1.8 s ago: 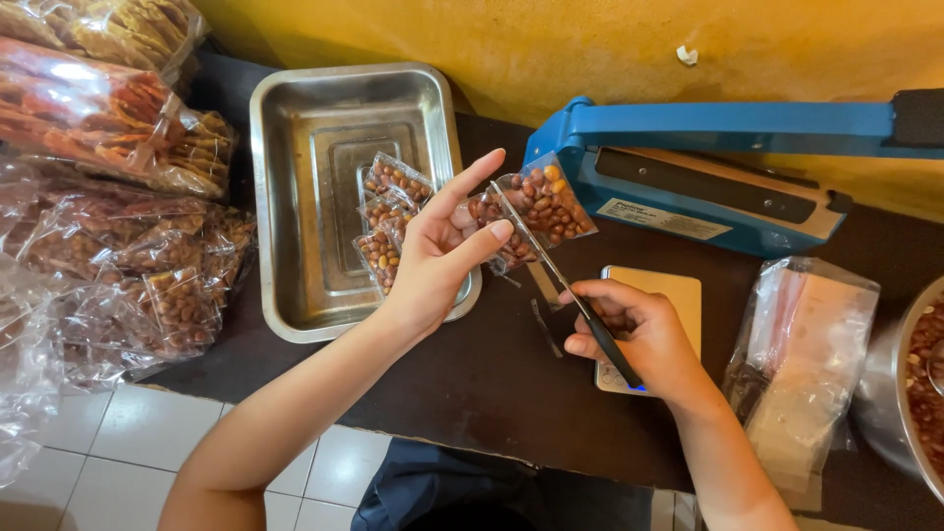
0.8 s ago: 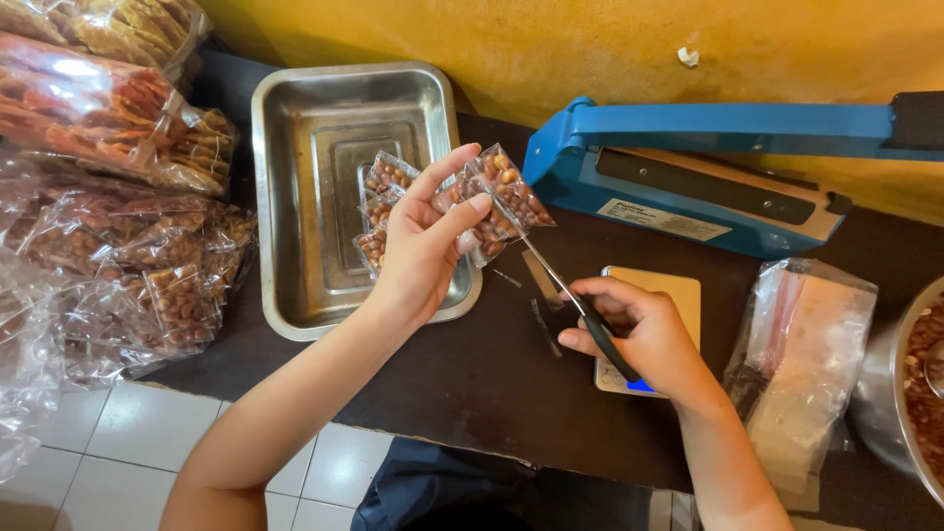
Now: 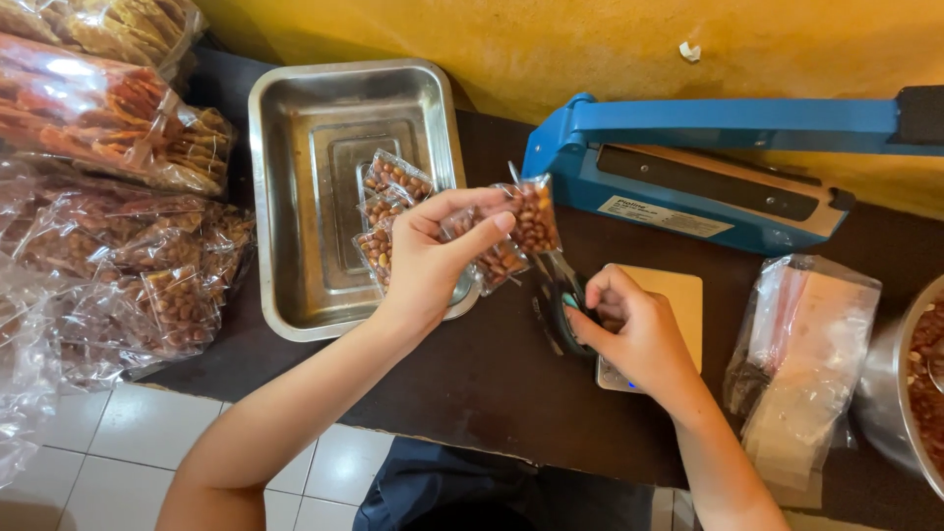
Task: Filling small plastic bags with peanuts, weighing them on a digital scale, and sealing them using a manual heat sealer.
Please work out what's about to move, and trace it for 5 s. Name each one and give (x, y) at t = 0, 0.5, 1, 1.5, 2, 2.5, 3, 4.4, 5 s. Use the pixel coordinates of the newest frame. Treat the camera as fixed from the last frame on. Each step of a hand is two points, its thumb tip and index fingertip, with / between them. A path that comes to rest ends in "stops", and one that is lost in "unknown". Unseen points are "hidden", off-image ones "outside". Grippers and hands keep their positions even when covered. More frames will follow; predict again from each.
scissors with black and teal handles: (549, 273) (513, 225) (505, 217) (521, 253) stops
small sealed peanut packet: (487, 248) (509, 299) (513, 298) (510, 300) (518, 299) (529, 280) (541, 283) (529, 325) (517, 313)
small sealed peanut packet: (531, 214) (570, 283) (566, 281) (568, 274) (580, 265) (599, 260) (601, 261) (591, 291) (577, 277)
left hand: (514, 220)/(498, 187) (548, 278)/(554, 249) (550, 281)/(551, 267) (543, 273)/(544, 263) (540, 242)/(562, 253) (525, 231)/(551, 235) (534, 245)/(547, 238) (562, 295)/(569, 289) (556, 297)/(557, 294)
right hand: (567, 318)/(594, 308) (533, 312)/(561, 311) (546, 308)/(566, 308) (582, 289)/(585, 272) (594, 295)/(596, 263) (620, 281)/(617, 264) (621, 281)/(613, 266) (566, 306)/(569, 277) (577, 310)/(569, 270)

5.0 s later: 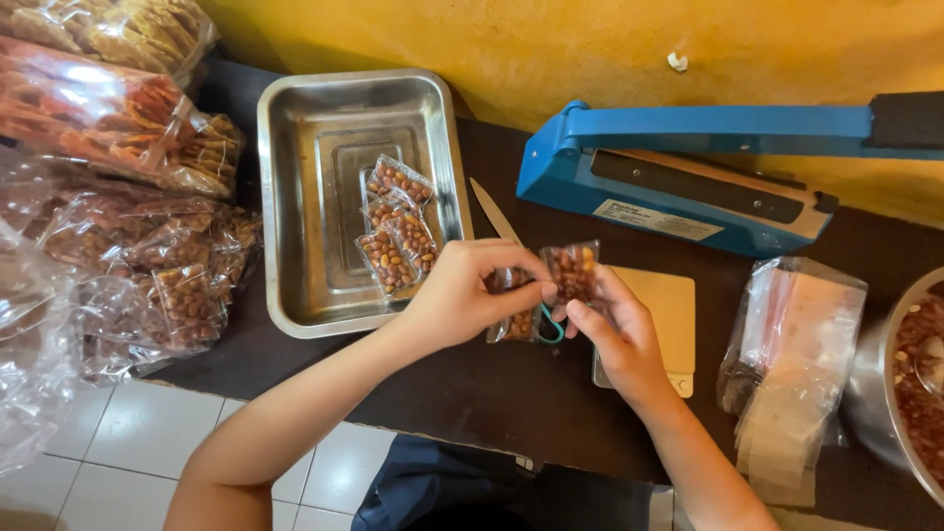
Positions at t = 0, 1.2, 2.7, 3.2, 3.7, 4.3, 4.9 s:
small sealed peanut packet: (513, 307) (408, 203) (409, 255) stops
small sealed peanut packet: (571, 273) (416, 225) stops
small clear open plastic bag: hidden hidden hidden (814, 456) (878, 461) (893, 454) (896, 428)
left hand: (550, 290)/(551, 287) (424, 200)/(413, 187) (754, 466)/(802, 430) (812, 453)/(798, 448) (879, 447)/(861, 439) (889, 459)/(859, 435) (892, 441)/(937, 349)
right hand: (571, 304)/(563, 267) (568, 296)/(554, 271) (770, 484)/(811, 454) (819, 462)/(828, 464) (896, 486)/(921, 485) (923, 463)/outside outside/(934, 457)

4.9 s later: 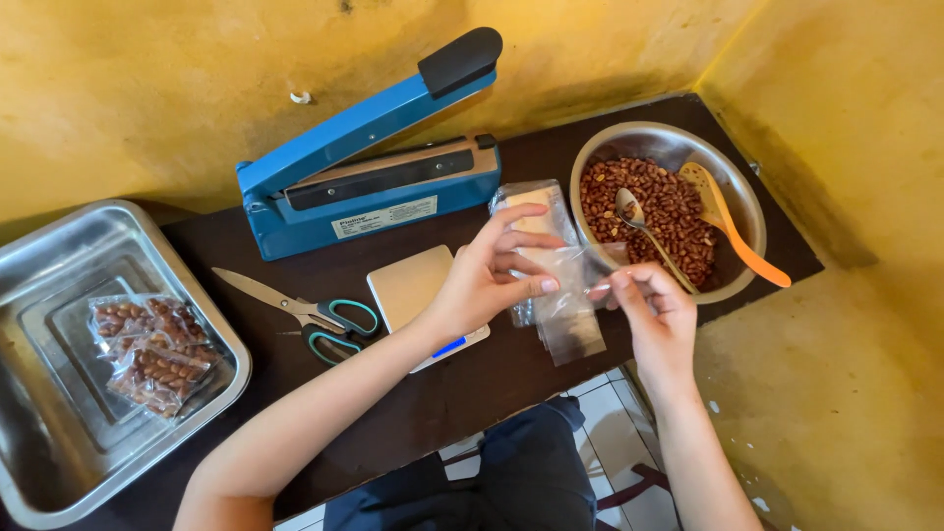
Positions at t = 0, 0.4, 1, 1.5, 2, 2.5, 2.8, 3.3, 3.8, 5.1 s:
small clear open plastic bag: (566, 276) (594, 281) (644, 243) (644, 188) (636, 213) (638, 219) (638, 227) (629, 229) (621, 210) (623, 209)
metal spoon: (652, 240) (652, 240) (652, 240) (676, 233) (734, 225) (741, 225) (754, 209) (724, 200) (722, 178) (764, 190)
left hand: (557, 287)/(545, 211) (560, 288)/(575, 251) (653, 245)/(659, 243) (626, 177)/(628, 172) (638, 204)/(630, 200) (631, 209)/(630, 201) (635, 218)/(630, 212) (628, 219)/(618, 205) (610, 183)/(613, 181) (613, 182)/(624, 195)
right hand: (618, 274)/(607, 280) (634, 276)/(624, 280) (664, 257)/(666, 242) (677, 255)/(686, 260) (764, 207)/(777, 198) (787, 214)/(806, 213) (811, 200)/(830, 192) (768, 178)/(783, 164) (765, 166)/(781, 163) (822, 179)/(836, 173)

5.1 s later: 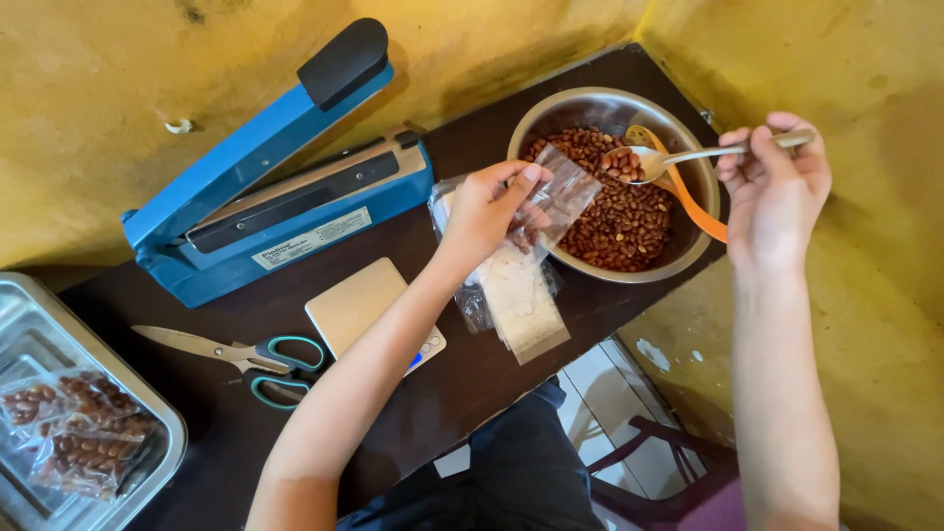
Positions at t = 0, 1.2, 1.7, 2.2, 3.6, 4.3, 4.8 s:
small clear open plastic bag: (553, 198) (569, 212) (577, 206) (576, 210) (566, 203) (546, 164) (574, 183)
metal spoon: (701, 153) (637, 194) (646, 194) (662, 192) (721, 159) (617, 233) (588, 224)
left hand: (536, 172)/(552, 182) (551, 259)/(571, 194) (562, 252)/(565, 195) (565, 253)/(571, 211) (551, 252)/(559, 223) (553, 201)/(556, 176) (571, 211)/(574, 196)
right hand: (759, 133)/(772, 125) (674, 173)/(682, 168) (678, 179)/(674, 182) (700, 179)/(710, 172) (784, 148)/(800, 146) (610, 226)/(596, 219) (586, 199)/(590, 192)

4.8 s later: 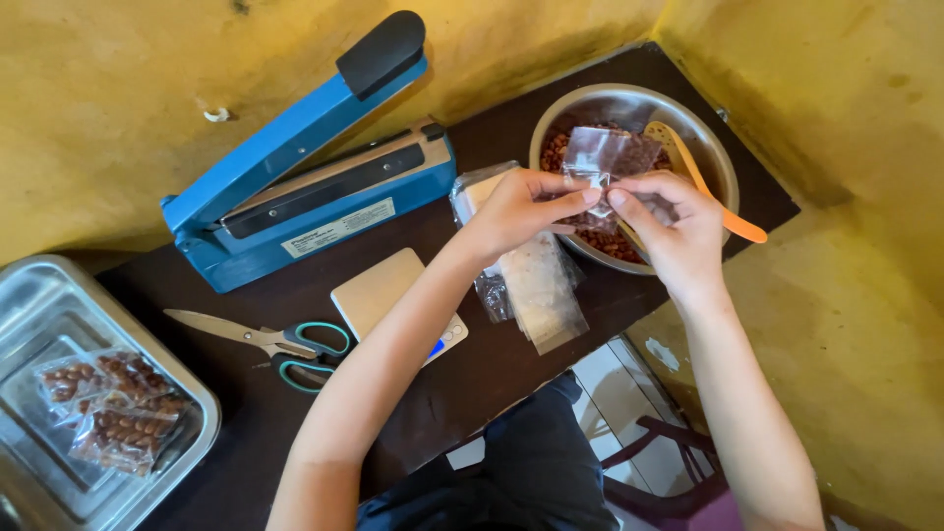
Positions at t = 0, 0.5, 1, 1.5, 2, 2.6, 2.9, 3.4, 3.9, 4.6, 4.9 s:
small clear open plastic bag: (602, 174) (589, 179) (579, 162) (420, 225) (384, 283) (374, 283) (374, 283) (375, 276) (393, 198) (417, 182) (415, 175)
left hand: (600, 200)/(601, 186) (582, 193)/(580, 178) (562, 176)/(571, 185) (420, 239)/(420, 237) (346, 268)/(336, 262) (332, 279)/(324, 270) (342, 285)/(326, 271) (357, 247)/(352, 245) (363, 218)/(367, 211) (397, 204)/(399, 194) (385, 197)/(397, 185)
right hand: (614, 190)/(618, 182) (588, 190)/(590, 187) (586, 178)/(588, 179) (438, 231)/(444, 216) (406, 260)/(414, 231) (422, 254)/(411, 242) (421, 256)/(409, 244) (400, 268)/(412, 217) (395, 189)/(404, 177) (424, 194)/(426, 191) (429, 192)/(431, 191)

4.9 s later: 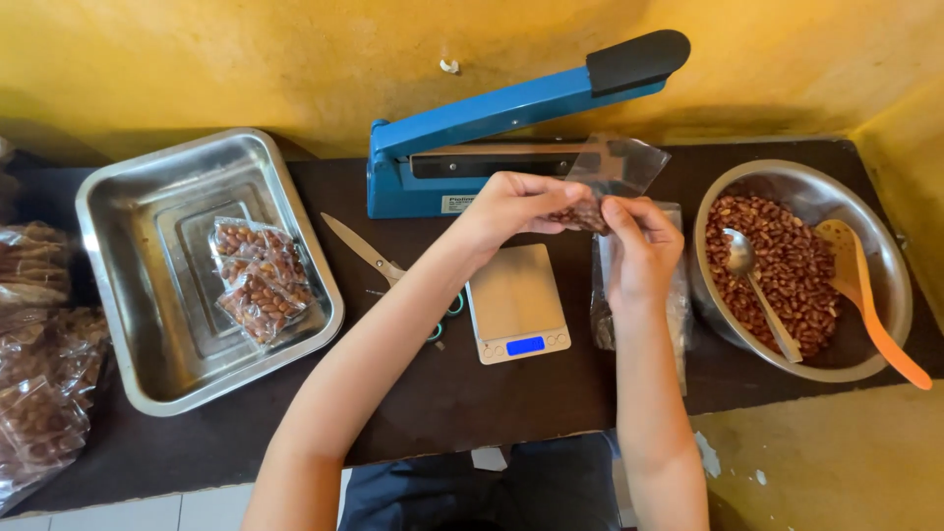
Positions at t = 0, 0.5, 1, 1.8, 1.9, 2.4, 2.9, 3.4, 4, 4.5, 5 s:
small clear open plastic bag: (606, 183) (599, 179) (598, 189) (584, 221) (584, 225) (567, 213) (572, 219) (578, 226) (585, 169) (553, 165) (527, 156)
left hand: (578, 192)/(585, 186) (590, 213)/(589, 200) (590, 211)/(593, 201) (574, 203)/(597, 200) (557, 178)/(593, 200) (568, 231)/(572, 191) (568, 241)/(582, 207) (570, 254)/(583, 201) (572, 194)/(568, 191) (549, 175)/(539, 181) (520, 168)/(511, 181)
right hand: (607, 203)/(608, 203) (600, 206)/(602, 204) (599, 205)/(602, 203) (612, 214)/(613, 214) (628, 219)/(609, 217) (595, 215)/(599, 199) (586, 225)/(600, 198) (610, 198)/(593, 201) (600, 199)/(618, 175) (630, 153)/(672, 121) (594, 28)/(599, 44)

